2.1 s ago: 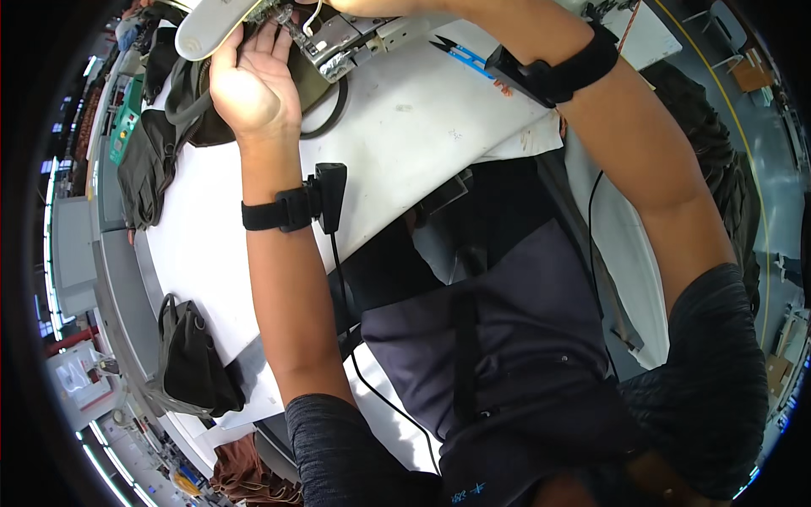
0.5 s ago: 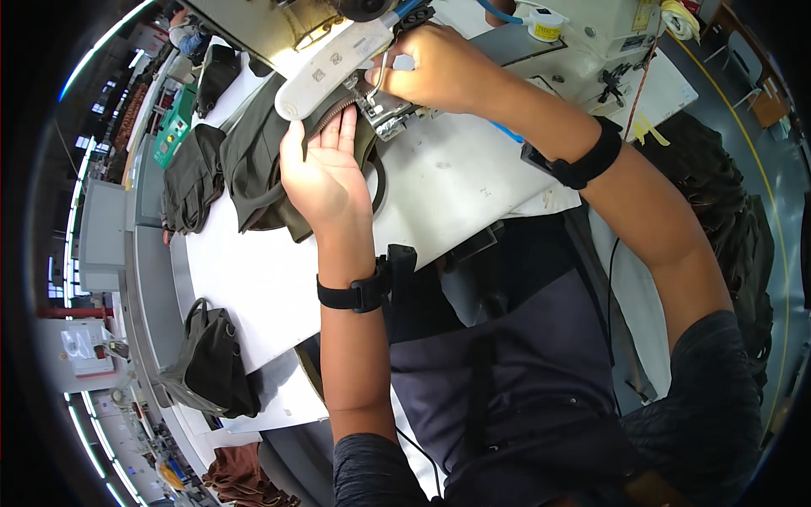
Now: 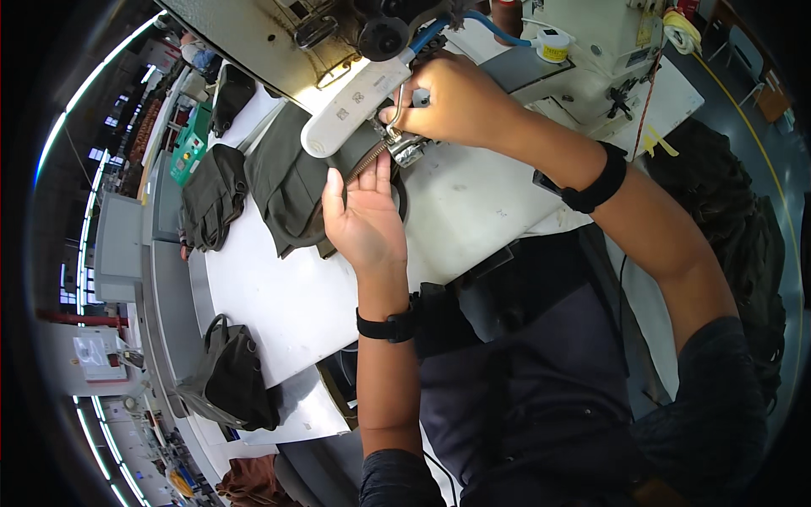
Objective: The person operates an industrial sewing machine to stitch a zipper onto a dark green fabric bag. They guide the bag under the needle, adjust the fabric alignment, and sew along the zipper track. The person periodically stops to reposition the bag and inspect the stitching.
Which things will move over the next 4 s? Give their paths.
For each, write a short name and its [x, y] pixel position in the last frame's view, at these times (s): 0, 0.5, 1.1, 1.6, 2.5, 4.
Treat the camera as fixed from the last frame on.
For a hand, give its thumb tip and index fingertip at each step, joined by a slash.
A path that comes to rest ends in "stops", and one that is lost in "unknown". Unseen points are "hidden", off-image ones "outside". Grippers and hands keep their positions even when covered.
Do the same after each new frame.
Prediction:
dark green fabric bag with zipper: [291, 184] [293, 183] [294, 176] [297, 176] [293, 150] [297, 182]
left hand: [327, 171]/[342, 140] [327, 168]/[344, 134] [319, 155]/[349, 127] [321, 146]/[341, 116] [308, 107]/[324, 82] [332, 185]/[352, 152]
right hand: [393, 121]/[406, 106] [393, 104]/[414, 110] [387, 111]/[394, 106] [391, 102]/[393, 100] [373, 109]/[372, 106] [388, 120]/[414, 109]

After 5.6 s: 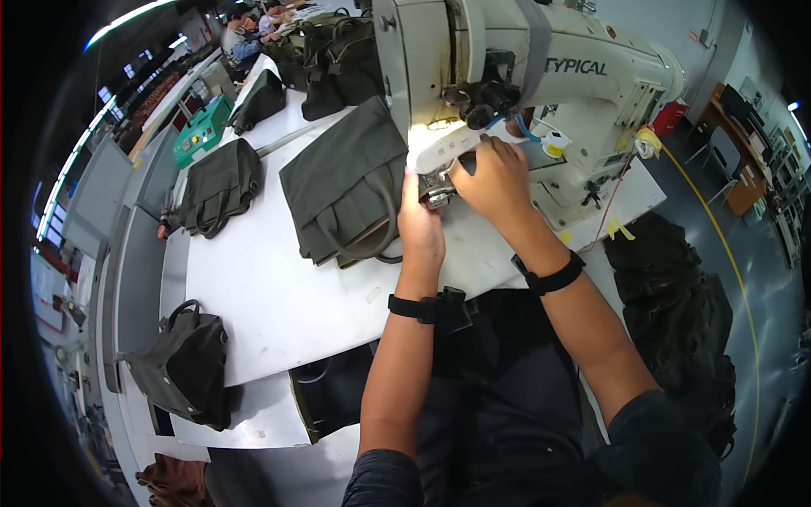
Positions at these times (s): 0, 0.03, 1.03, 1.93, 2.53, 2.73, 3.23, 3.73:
dark green fabric bag with zipper: [345, 181] [345, 182] [354, 179] [349, 194] [361, 194] [359, 198] [347, 193] [344, 187]
left hand: [402, 171]/[419, 154] [403, 172]/[421, 156] [413, 166]/[436, 159] [405, 184]/[420, 196] [412, 198]/[430, 209] [417, 211]/[429, 223] [431, 198]/[421, 208] [413, 200]/[407, 207]
right hand: [455, 160]/[472, 154] [456, 160]/[470, 153] [449, 148]/[447, 137] [431, 147]/[442, 147] [439, 161]/[450, 142] [436, 162]/[448, 145] stops

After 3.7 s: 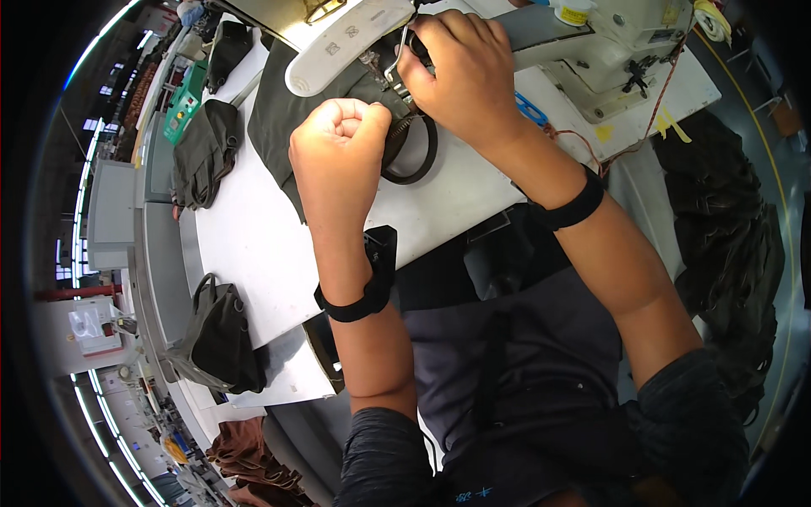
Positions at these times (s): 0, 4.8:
dark green fabric bag with zipper: [281, 124] [321, 127]
left hand: [376, 110]/[374, 120] [360, 153]/[360, 123]

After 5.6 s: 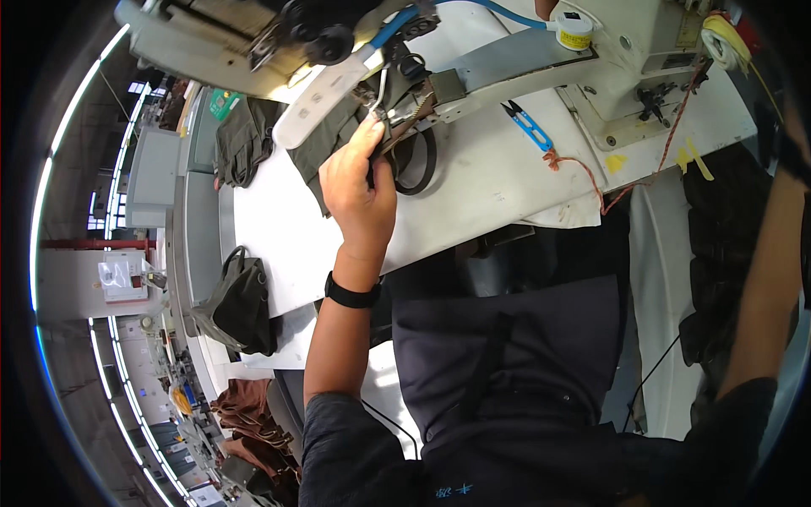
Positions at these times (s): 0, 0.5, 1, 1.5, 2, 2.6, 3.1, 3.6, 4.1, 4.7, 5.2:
dark green fabric bag with zipper: [323, 146] [308, 138] [310, 139] [319, 144] [306, 156] [314, 157] [303, 154] [298, 157] [299, 155] [303, 149] [298, 142]
left hand: [376, 156]/[382, 127] [378, 153]/[388, 123] [378, 154]/[387, 124] [380, 154]/[387, 122] [382, 155]/[391, 129] [384, 153]/[387, 128] [387, 153]/[390, 130] [383, 151]/[390, 131] [382, 145]/[391, 127] [386, 141]/[388, 128] [385, 135]/[387, 122]

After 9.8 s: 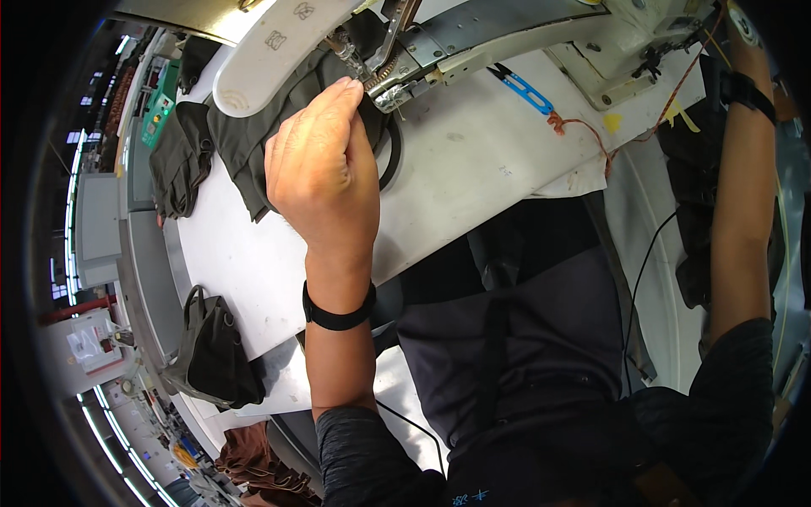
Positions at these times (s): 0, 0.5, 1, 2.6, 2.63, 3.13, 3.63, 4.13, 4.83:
dark green fabric bag with zipper: [253, 146] [250, 140] [249, 149] [314, 210] [323, 222] [369, 255] [367, 253] [373, 246] [386, 251]
left hand: [350, 107]/[359, 87] [352, 106]/[361, 86] [344, 110]/[350, 88] [324, 80]/[296, 97] [325, 85]/[294, 105] [339, 109]/[333, 108] [332, 100]/[341, 97] [328, 99]/[338, 98] [352, 97]/[357, 99]

